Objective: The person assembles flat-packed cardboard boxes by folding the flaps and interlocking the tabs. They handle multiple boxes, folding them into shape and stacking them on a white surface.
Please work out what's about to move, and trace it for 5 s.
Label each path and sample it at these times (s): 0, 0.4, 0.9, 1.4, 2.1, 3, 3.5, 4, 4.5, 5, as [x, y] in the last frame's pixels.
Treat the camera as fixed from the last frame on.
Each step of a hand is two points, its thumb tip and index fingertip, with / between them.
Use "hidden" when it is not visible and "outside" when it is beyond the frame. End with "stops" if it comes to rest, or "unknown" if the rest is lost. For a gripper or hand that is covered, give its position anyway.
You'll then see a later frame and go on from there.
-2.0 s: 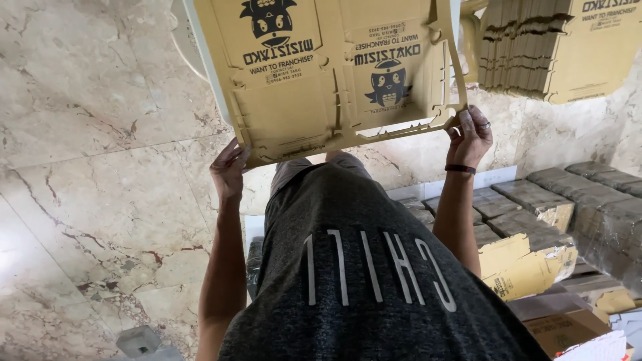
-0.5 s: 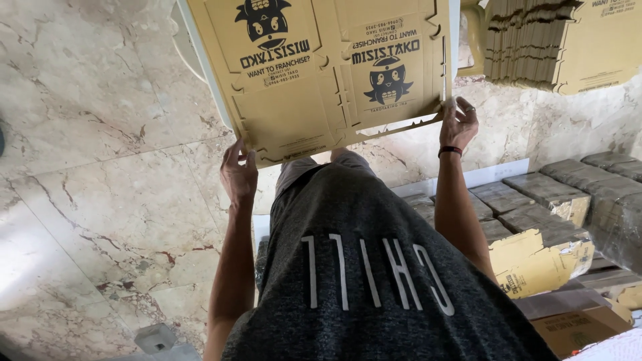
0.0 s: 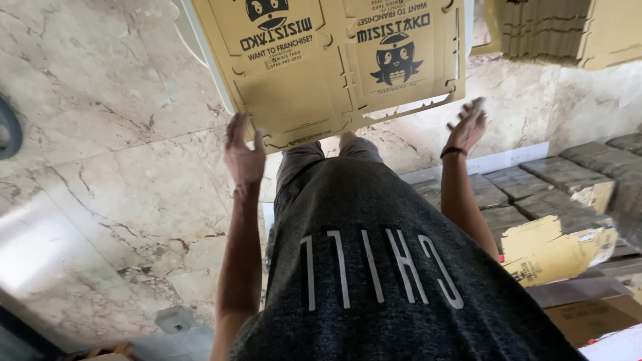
tan die-cut cardboard frame: [336, 35] [340, 47] [340, 52] [339, 52] [339, 38] [330, 38] [332, 34] [333, 17] [338, 15] [346, 14]
left hand: [259, 128]/[249, 110] [352, 109]/[320, 58] [336, 107]/[317, 57] [325, 114]/[330, 67] [324, 117]/[333, 67] [241, 83]/[225, 39] [236, 84]/[227, 41] [240, 81]/[215, 35] [234, 72]/[210, 50] [236, 73]/[213, 50]
right hand: [474, 100]/[472, 99] [367, 120]/[353, 127] [351, 126]/[346, 121] [345, 122]/[340, 140] [350, 123]/[343, 134] [340, 123]/[337, 131] [444, 100]/[445, 106] [446, 28]/[452, 22] [451, 32]/[456, 29] [523, 53]/[535, 44]

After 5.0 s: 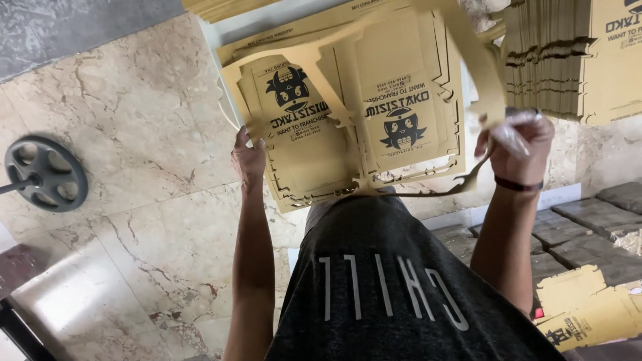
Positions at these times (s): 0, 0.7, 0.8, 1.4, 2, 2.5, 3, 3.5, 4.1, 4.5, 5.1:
tan die-cut cardboard frame: [346, 100] [346, 104] [345, 106] [341, 110] [342, 107] [342, 106] [340, 105] [345, 105] [352, 114] [355, 109] [350, 110]
left hand: [260, 142]/[242, 125] [265, 147]/[244, 121] [265, 151]/[243, 121] [272, 195]/[261, 192] [274, 193]/[245, 178] [261, 150]/[252, 112] [257, 149]/[257, 119] [250, 156]/[254, 116] [281, 171]/[284, 161] [265, 177]/[246, 156] [263, 160]/[257, 142]
right hand: [494, 130]/[502, 123] [454, 107]/[466, 91] [449, 112]/[465, 90] [446, 114]/[454, 103] [447, 114]/[454, 81] [448, 106]/[437, 79] [442, 102]/[435, 79] [446, 95]/[439, 86] [461, 103]/[446, 89] [448, 95]/[442, 80] [452, 99]/[443, 81]

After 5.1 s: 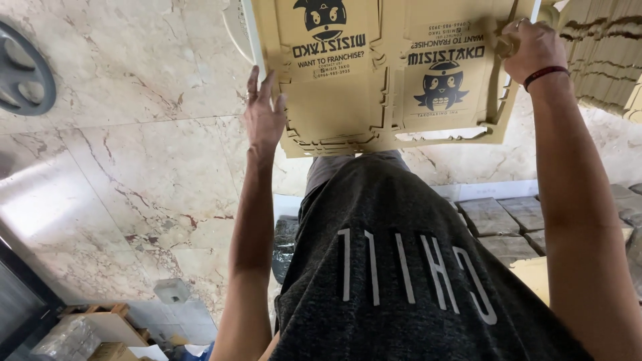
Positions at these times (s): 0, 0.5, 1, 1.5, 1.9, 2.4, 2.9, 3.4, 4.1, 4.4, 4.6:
tan die-cut cardboard frame: [391, 50] [389, 48] [387, 49] [385, 49] [384, 46] [383, 47] [384, 49] [382, 49] [377, 47] stops
left hand: [278, 92]/[276, 69] [271, 75]/[284, 49] [268, 79]/[271, 54] [270, 86]/[283, 55] [266, 85]/[277, 52] [265, 83]/[277, 53] [265, 79]/[278, 49] [258, 82]/[276, 51] [260, 77]/[275, 54] [253, 76]/[270, 51] [252, 78]/[269, 50]
right hand: [509, 60]/[506, 35] [502, 52]/[502, 38] [513, 61]/[504, 35] [509, 58]/[501, 39] [514, 58]/[499, 33] [517, 61]/[499, 35] [523, 67]/[503, 40] [522, 66]/[527, 44] [479, 93]/[496, 84] [486, 53]/[504, 48] [485, 60]/[503, 50]

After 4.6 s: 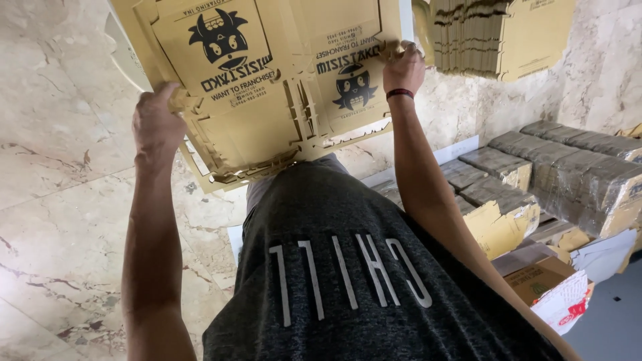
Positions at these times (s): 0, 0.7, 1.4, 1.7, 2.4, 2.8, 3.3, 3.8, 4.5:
tan die-cut cardboard frame: [291, 60] [294, 65] [294, 53] [293, 39] [283, 66] [283, 69] [289, 74] [279, 76] [283, 69]
left hand: [170, 118]/[181, 86] [175, 121]/[191, 92] [160, 111]/[167, 81] [129, 126]/[145, 88] [155, 133]/[171, 101] [159, 129]/[174, 99] [158, 130]/[173, 95] stops
right hand: [388, 55]/[400, 43] [407, 61]/[385, 21] [417, 49]/[398, 26] [451, 17]/outside [386, 74]/[377, 61] [392, 74]/[397, 63] [423, 134]/[401, 136] [387, 87]/[396, 74] [400, 76]/[383, 59]

